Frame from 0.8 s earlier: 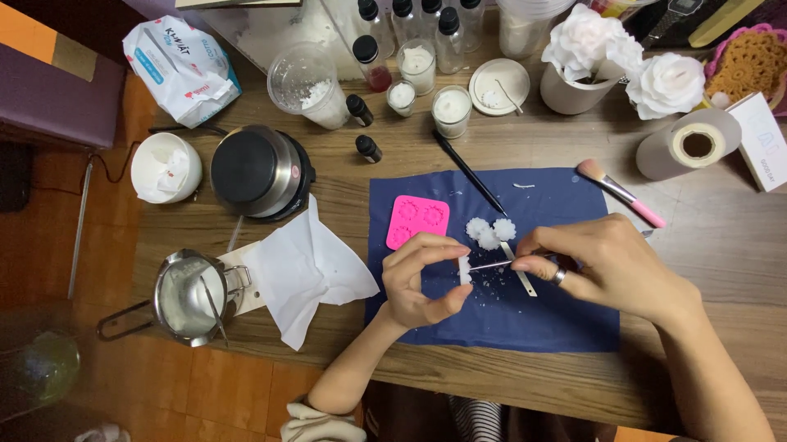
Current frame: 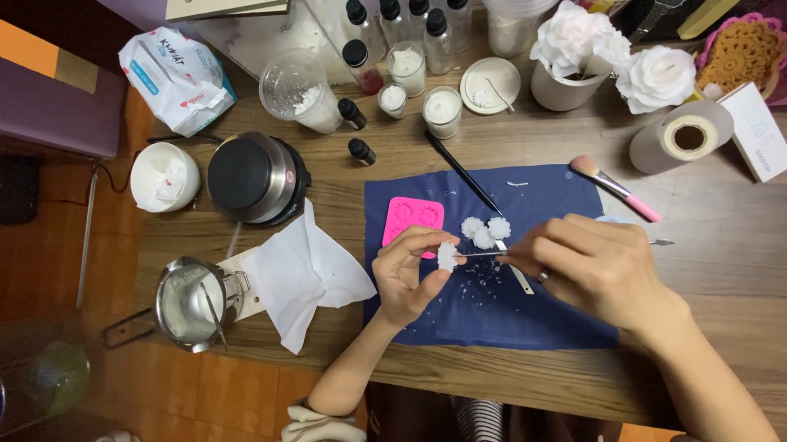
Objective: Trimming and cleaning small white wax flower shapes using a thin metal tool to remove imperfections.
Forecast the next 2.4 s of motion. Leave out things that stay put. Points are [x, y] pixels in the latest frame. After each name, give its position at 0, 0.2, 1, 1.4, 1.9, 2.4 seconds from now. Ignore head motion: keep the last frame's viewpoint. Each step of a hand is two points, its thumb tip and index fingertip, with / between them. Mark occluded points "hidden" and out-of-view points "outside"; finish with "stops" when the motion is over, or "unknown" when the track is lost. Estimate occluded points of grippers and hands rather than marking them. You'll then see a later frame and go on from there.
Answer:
right hand: [509, 254]/[537, 259] [522, 254]/[523, 259] [507, 267]/[511, 263] [495, 258]/[498, 251] stops

